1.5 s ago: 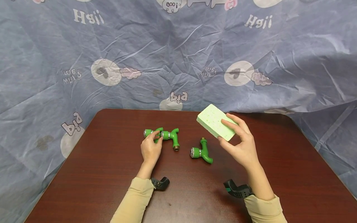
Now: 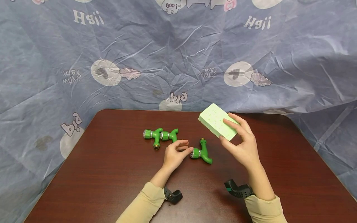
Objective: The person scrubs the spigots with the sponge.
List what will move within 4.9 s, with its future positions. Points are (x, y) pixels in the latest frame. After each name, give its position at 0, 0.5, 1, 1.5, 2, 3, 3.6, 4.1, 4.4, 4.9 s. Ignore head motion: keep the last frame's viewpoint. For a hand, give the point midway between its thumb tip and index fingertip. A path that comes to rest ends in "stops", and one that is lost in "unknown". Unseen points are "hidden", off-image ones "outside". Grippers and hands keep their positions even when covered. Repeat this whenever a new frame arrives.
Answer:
light green sponge: (218, 123) (218, 122) (219, 123) (219, 122) (212, 125) (220, 121) (202, 131) (225, 119) (208, 128) (220, 121)
green spigot: (203, 153) (203, 153) (201, 150) (195, 138) (194, 134) (200, 135) (186, 138) (197, 133) (190, 135) (195, 132)
left hand: (194, 144) (199, 152) (197, 149) (189, 138) (187, 134) (191, 137) (189, 135) stops
right hand: (227, 130) (227, 130) (228, 130) (228, 130) (221, 133) (229, 128) (213, 139) (233, 126) (218, 136) (228, 129)

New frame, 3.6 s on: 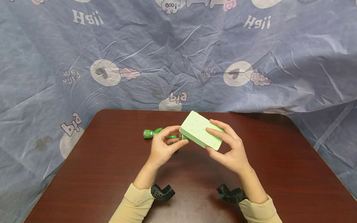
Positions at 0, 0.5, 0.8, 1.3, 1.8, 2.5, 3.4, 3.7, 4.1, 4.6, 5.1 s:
light green sponge: (201, 131) (225, 118) (207, 128) (220, 121) (217, 127) (215, 129) (215, 127) (207, 130) (214, 121) (204, 130) (219, 122)
green spigot: (186, 138) (196, 133) (190, 135) (195, 131) (194, 130) (192, 129) (186, 131) (187, 137) (193, 137) (193, 143) (194, 137)
left hand: (189, 135) (188, 134) (188, 134) (187, 133) (185, 133) (182, 133) (188, 137) (189, 139) (193, 142) (196, 144) (192, 142)
right hand: (212, 138) (232, 126) (218, 136) (228, 128) (227, 133) (225, 136) (226, 135) (219, 138) (223, 131) (216, 138) (228, 130)

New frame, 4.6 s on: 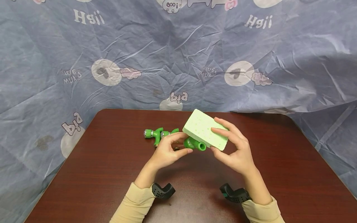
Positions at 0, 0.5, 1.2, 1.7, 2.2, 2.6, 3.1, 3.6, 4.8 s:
light green sponge: (205, 129) (220, 121) (221, 121) (219, 126) (215, 127) (213, 128) (209, 131) (212, 128) (206, 128)
green spigot: (194, 143) (195, 136) (193, 134) (190, 129) (191, 131) (191, 131) (185, 128) (184, 125) (185, 131)
left hand: (196, 144) (193, 142) (191, 138) (188, 135) (186, 134) (185, 134) (183, 131) (179, 130) (185, 135)
right hand: (218, 138) (230, 130) (231, 130) (229, 133) (226, 135) (224, 136) (219, 139) (221, 138) (216, 137)

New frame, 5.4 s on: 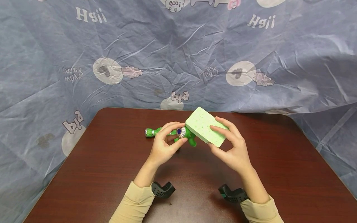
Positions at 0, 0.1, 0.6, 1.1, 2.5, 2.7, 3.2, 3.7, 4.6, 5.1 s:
light green sponge: (206, 127) (206, 127) (208, 127) (209, 124) (208, 131) (208, 130) (209, 130) (206, 132) (200, 131) (207, 129)

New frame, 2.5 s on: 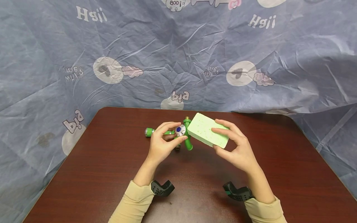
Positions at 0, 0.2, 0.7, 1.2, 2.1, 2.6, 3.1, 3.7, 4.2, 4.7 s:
light green sponge: (208, 131) (208, 130) (210, 129) (206, 131) (201, 131) (207, 129) (205, 130) (211, 125) (202, 131) (208, 126)
green spigot: (185, 132) (185, 133) (188, 136) (185, 137) (182, 136) (183, 131) (185, 134) (196, 135) (184, 137) (192, 134)

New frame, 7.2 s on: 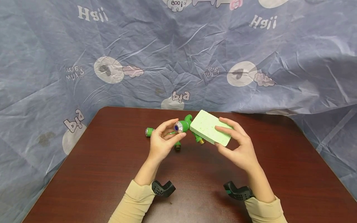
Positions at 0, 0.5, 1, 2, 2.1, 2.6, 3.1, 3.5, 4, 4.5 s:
light green sponge: (211, 128) (210, 129) (209, 131) (201, 132) (202, 129) (199, 132) (215, 123) (215, 123) (215, 123) (218, 125)
green spigot: (186, 125) (184, 125) (182, 126) (189, 147) (190, 147) (190, 148) (186, 136) (181, 134) (182, 134) (189, 137)
left hand: (185, 127) (183, 126) (183, 125) (192, 133) (193, 133) (191, 134) (190, 133) (184, 130) (182, 133) (185, 139)
right hand: (221, 136) (219, 139) (218, 140) (212, 140) (213, 138) (211, 142) (224, 132) stops

